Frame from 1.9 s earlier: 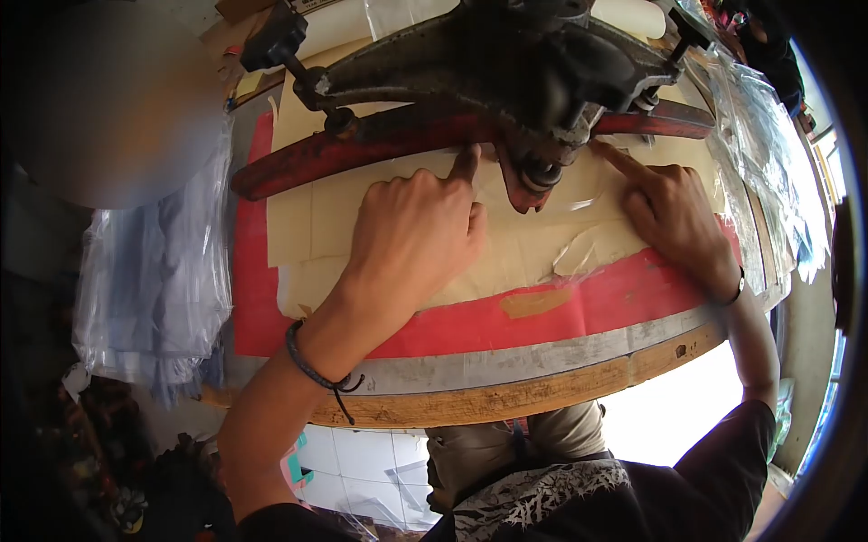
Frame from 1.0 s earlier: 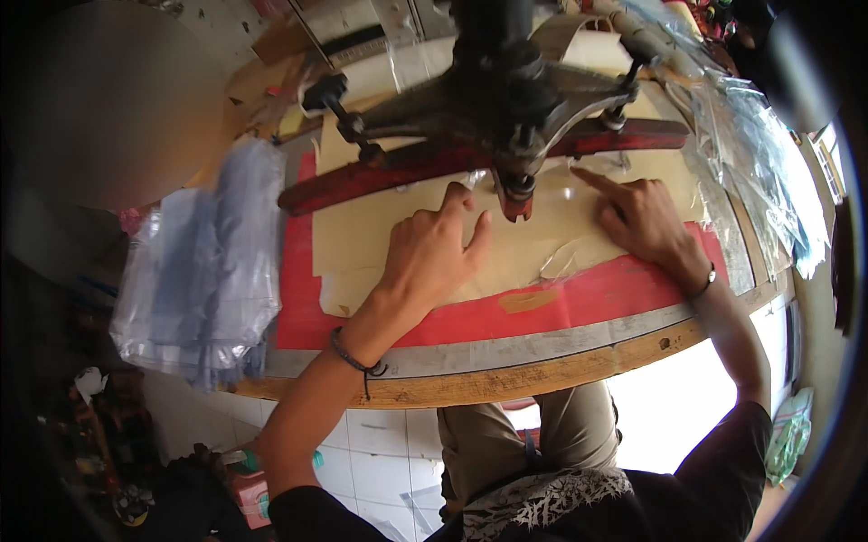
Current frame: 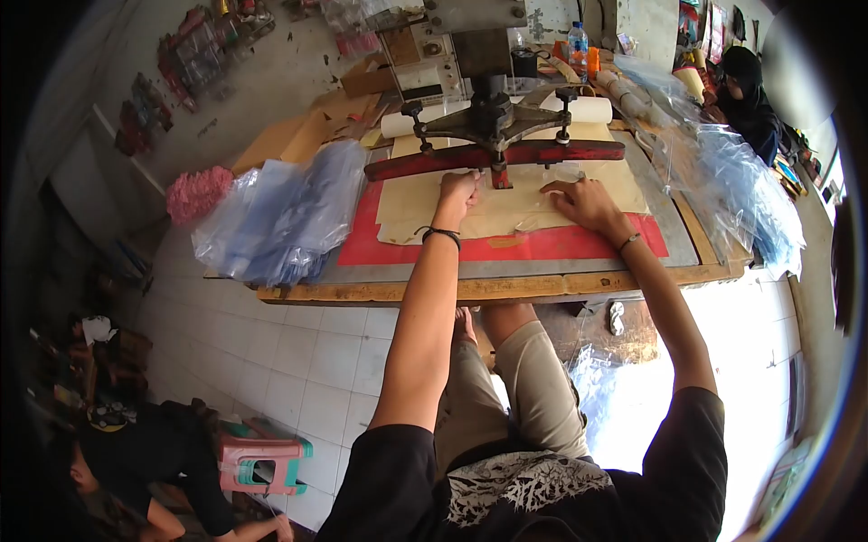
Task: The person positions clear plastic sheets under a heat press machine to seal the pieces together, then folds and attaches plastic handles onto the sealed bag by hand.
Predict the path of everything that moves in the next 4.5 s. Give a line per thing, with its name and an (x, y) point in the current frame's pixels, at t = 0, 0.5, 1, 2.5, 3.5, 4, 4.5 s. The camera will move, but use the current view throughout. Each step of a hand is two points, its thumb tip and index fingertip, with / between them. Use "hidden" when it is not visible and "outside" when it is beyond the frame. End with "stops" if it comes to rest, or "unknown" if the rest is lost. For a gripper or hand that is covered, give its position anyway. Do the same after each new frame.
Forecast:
clear plastic bag with handles: (513, 192) (510, 194) (509, 195) (510, 195) (488, 214) (486, 216) (489, 209)
left hand: (477, 169)/(482, 177) (480, 170)/(479, 184) (473, 174)/(476, 180) (465, 176)/(464, 181) (444, 218)/(444, 229) (443, 228)/(453, 226) (429, 217)/(438, 213)
right hand: (557, 198)/(548, 191) (559, 199)/(551, 193) (559, 197)/(551, 190) (567, 185)/(564, 183) (578, 181)/(575, 178) (564, 203)/(567, 200) (558, 196)/(559, 196)

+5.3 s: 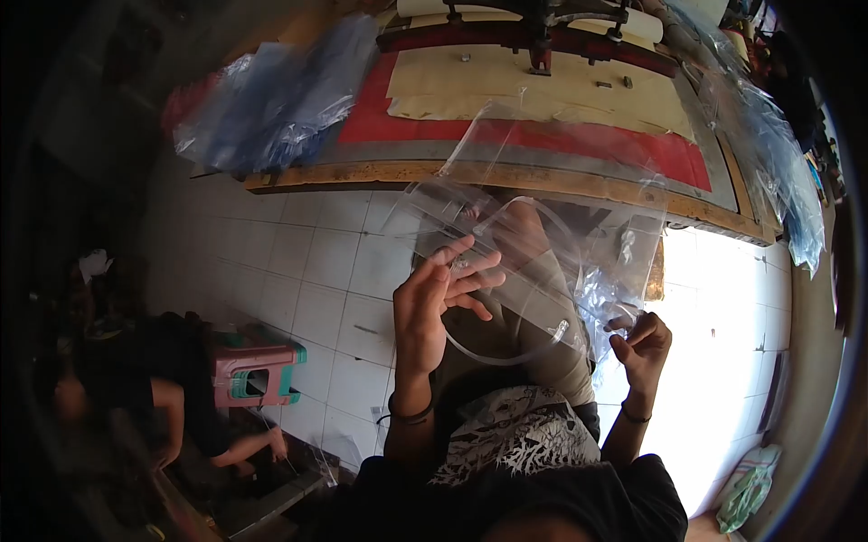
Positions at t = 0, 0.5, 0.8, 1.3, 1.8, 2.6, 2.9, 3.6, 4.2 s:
clear plastic bag with handles: (540, 224) (533, 220) (531, 198) (547, 174) (571, 250) (557, 245) (550, 250) (533, 204) (522, 203)
left hand: (439, 264)/(462, 236) (454, 263)/(470, 243) (456, 255)/(467, 251) (457, 276)/(438, 226) (516, 206)/(522, 168) (504, 209)/(509, 185) (496, 215)/(498, 190) (434, 249)/(437, 237) (424, 260)/(435, 243)
right hand: (609, 338)/(626, 345) (602, 332)/(616, 344) (634, 291)/(646, 295) (520, 258)/(515, 220) (552, 260)/(529, 247) (539, 268)/(516, 253) (529, 273)/(509, 254) (468, 278)/(454, 248) (466, 282)/(472, 244)

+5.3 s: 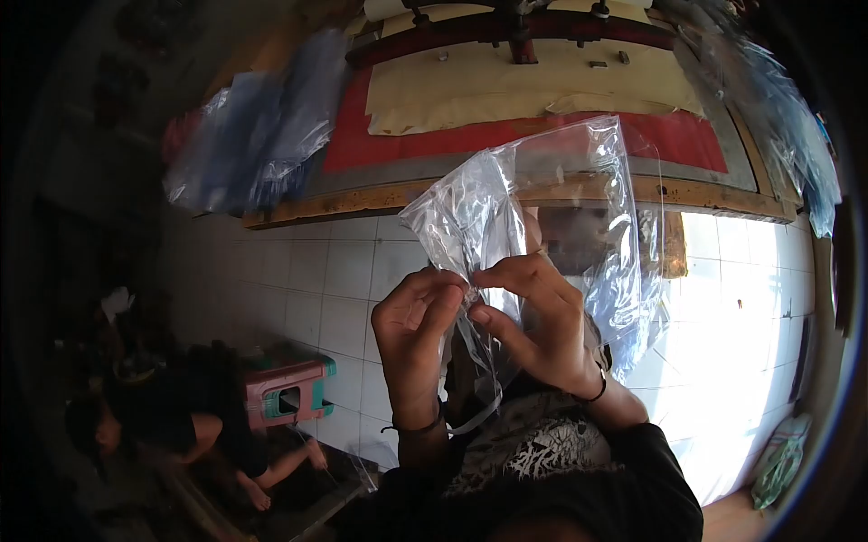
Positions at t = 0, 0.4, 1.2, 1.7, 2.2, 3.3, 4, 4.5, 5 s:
clear plastic bag with handles: (542, 224) (530, 224) (533, 224) (527, 239) (529, 246) (531, 246) (524, 253) (518, 255) (517, 256)
left hand: (451, 295)/(452, 279) (453, 286)/(451, 268) (470, 273)/(465, 263) (456, 294)/(452, 285) (454, 305)/(451, 298) (455, 306)/(454, 296) (445, 312)/(444, 302) stops
right hand: (476, 312)/(479, 278) (476, 302)/(478, 268) (490, 290)/(492, 263) (488, 305)/(483, 287) (483, 313)/(479, 296) (485, 313)/(483, 295) (476, 321)/(472, 301) (467, 325)/(463, 306) (470, 327)/(464, 309)

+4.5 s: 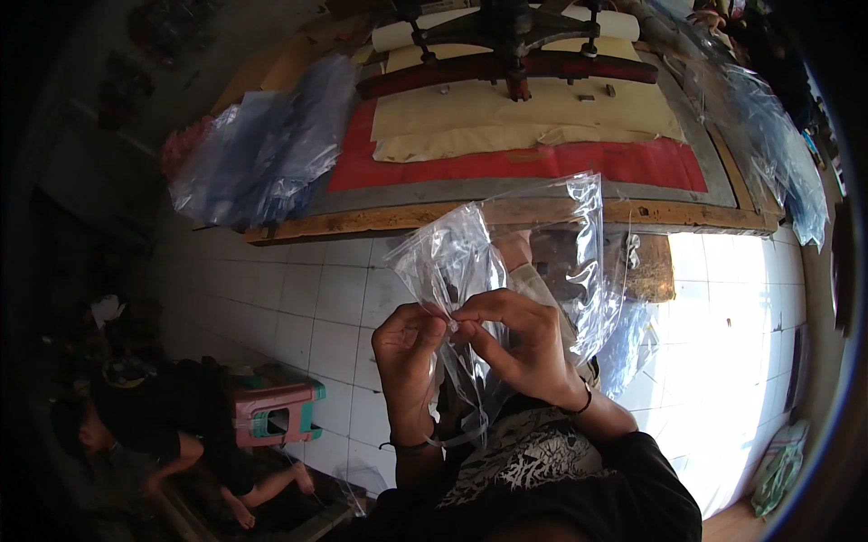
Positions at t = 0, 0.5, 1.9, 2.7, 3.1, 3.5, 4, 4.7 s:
clear plastic bag with handles: (510, 268) (509, 269) (510, 269) (513, 272) (516, 269) (525, 265) (542, 271) (520, 279)
left hand: (439, 323)/(436, 313) (440, 323)/(437, 311) (446, 332)/(438, 321) (454, 328)/(440, 313) (462, 326)/(449, 311) (476, 318)/(465, 296) (493, 314)/(507, 270) (442, 299)/(402, 254)
right hand: (465, 331)/(461, 313) (467, 332)/(462, 316) (478, 345)/(476, 322) (479, 338)/(475, 315) (482, 335)/(482, 316) (488, 326)/(492, 302) (534, 284)/(526, 251) (545, 261)/(534, 227)

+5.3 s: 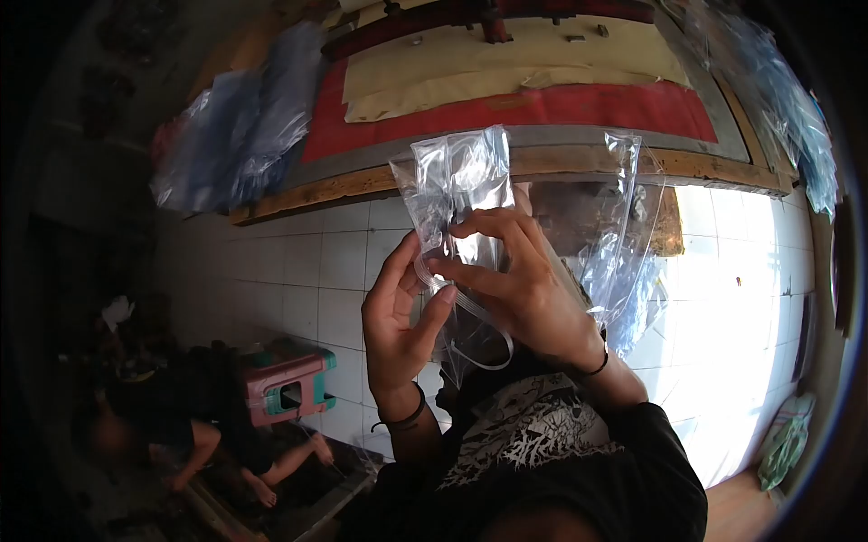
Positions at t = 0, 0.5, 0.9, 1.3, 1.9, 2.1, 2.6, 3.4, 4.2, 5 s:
clear plastic bag with handles: (513, 224) (522, 250) (504, 209) (497, 234) (512, 262) (512, 262) (513, 263) (513, 265) (515, 272) (523, 279)
left hand: (449, 288)/(417, 231) (445, 298)/(429, 239) (394, 344)/(401, 236) (361, 251)/(321, 199) (395, 236)/(404, 219) (398, 233)/(407, 226) (386, 230)/(405, 221) (363, 237)/(401, 226) (367, 237)/(392, 223) (429, 241)/(395, 246)
right hand: (481, 285)/(445, 260) (463, 222)/(467, 144) (509, 69)/(550, 13) (637, 101)/(638, 59) (622, 165)/(617, 162) (616, 169)/(610, 164) (619, 166)/(608, 162) (618, 174)/(608, 164) (620, 178)/(608, 163) (603, 205)/(636, 182)

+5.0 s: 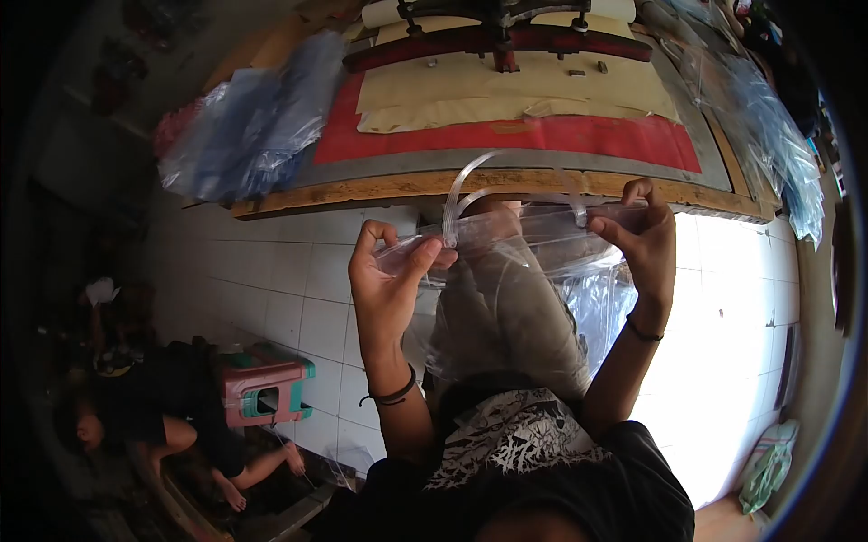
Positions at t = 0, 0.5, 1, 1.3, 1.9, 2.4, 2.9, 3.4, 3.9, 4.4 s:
clear plastic bag with handles: (515, 282) (513, 278) (509, 278) (508, 284) (513, 273) (523, 266) (517, 265) (513, 264) (501, 275) (497, 281)
left hand: (433, 241)/(401, 244) (400, 229)/(409, 232) (377, 237)/(406, 234) (371, 237)/(397, 238) (373, 237)/(389, 227) (367, 242)/(384, 223) (380, 242)/(389, 239) (369, 241)/(383, 233) (382, 245)/(387, 232) (377, 244)/(390, 238)
right hand: (590, 221)/(621, 202) (609, 206)/(619, 185) (617, 203)/(620, 178) (610, 211)/(615, 177) (613, 211)/(617, 170) (616, 210)/(611, 171) (609, 213)/(602, 182) (609, 210)/(594, 199) (611, 207)/(598, 195) (617, 205)/(602, 196)

